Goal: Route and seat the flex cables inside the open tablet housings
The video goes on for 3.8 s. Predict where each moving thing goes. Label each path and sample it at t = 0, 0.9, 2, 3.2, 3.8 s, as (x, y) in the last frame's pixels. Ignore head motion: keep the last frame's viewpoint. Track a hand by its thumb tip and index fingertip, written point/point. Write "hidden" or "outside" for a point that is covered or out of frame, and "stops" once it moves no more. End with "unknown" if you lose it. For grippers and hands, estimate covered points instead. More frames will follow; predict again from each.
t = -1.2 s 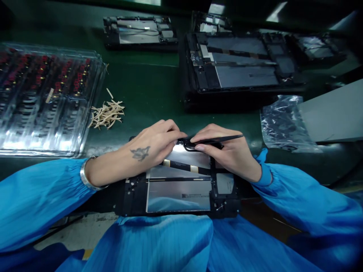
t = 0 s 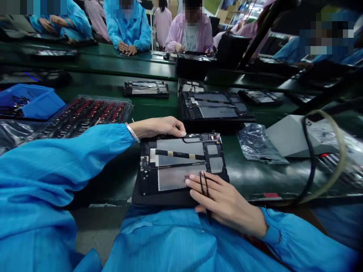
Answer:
open black tablet housing: (181, 165) (221, 139) (173, 175) (173, 172) (121, 119)
black tweezers: (205, 192) (270, 171) (219, 183) (182, 180) (208, 164)
left hand: (189, 139)/(183, 138) (189, 133)/(176, 147) (178, 141)/(176, 127) (140, 152)/(140, 151) (70, 115)/(59, 101)
right hand: (197, 205)/(190, 194) (242, 153)/(241, 144) (210, 196)/(193, 188) (182, 196)/(171, 185) (197, 178)/(188, 171)

